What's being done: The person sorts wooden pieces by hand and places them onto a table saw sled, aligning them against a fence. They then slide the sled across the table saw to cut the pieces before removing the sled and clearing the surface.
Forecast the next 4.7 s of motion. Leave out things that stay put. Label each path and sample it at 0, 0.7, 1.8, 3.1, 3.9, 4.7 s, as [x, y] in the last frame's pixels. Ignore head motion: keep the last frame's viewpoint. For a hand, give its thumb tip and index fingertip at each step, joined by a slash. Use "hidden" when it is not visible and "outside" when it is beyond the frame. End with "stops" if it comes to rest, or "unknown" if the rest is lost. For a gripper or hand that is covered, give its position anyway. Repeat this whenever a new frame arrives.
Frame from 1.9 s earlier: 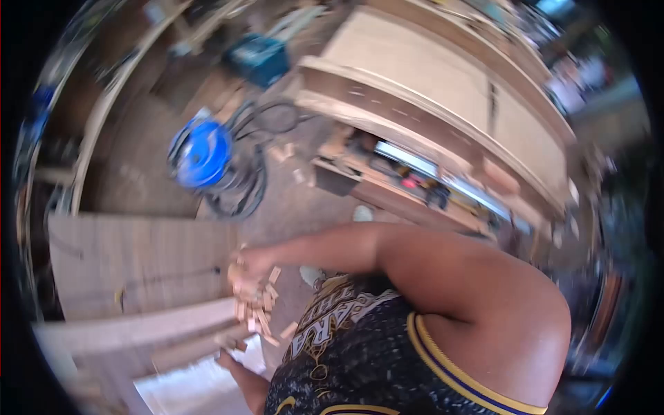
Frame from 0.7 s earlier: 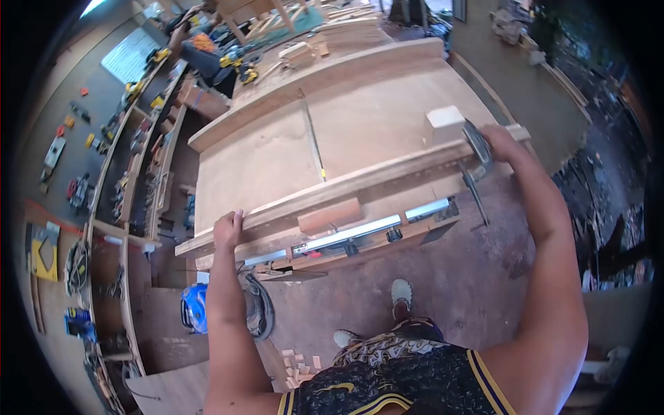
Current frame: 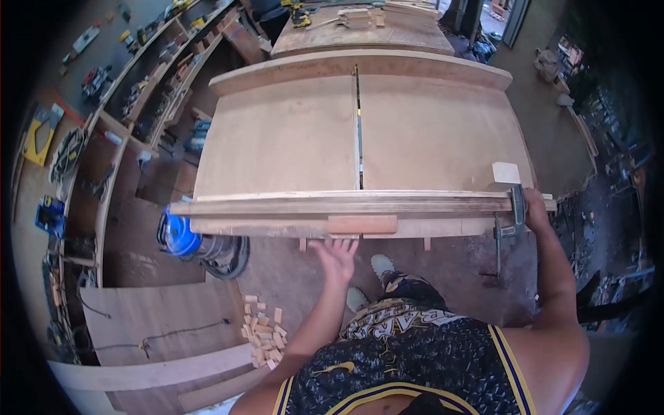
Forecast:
plywood crosscut sled with clamped stop block: [358, 140] [365, 141] [360, 160] [330, 181] outside outside
left hand: [306, 244]/[330, 232] [316, 246]/[331, 251] [226, 263]/[223, 272] unknown
right hand: [520, 204]/[518, 196] [522, 148]/[527, 155] [519, 134]/[516, 142] [495, 49]/[487, 46] unknown

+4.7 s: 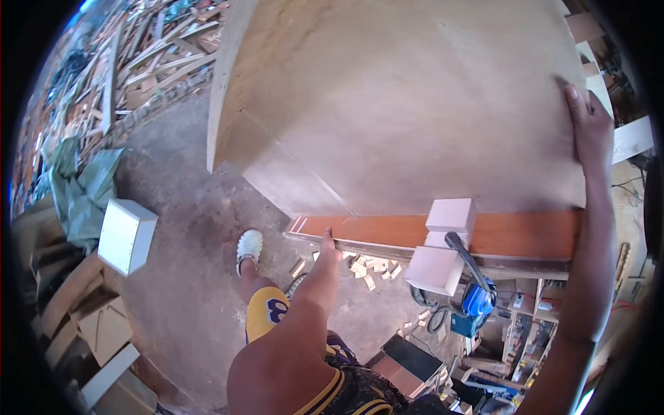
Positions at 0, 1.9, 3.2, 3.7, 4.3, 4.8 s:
plywood crosscut sled with clamped stop block: [394, 135] [435, 255] hidden hidden hidden hidden
left hand: [326, 226]/[335, 228] [385, 333]/[383, 324] [390, 407]/[391, 403] [388, 412]/[388, 407] [389, 407]/[389, 405] [386, 402]/[387, 400]
right hand: [569, 85]/[573, 92] [305, 414]/[299, 414] outside outside outside outside

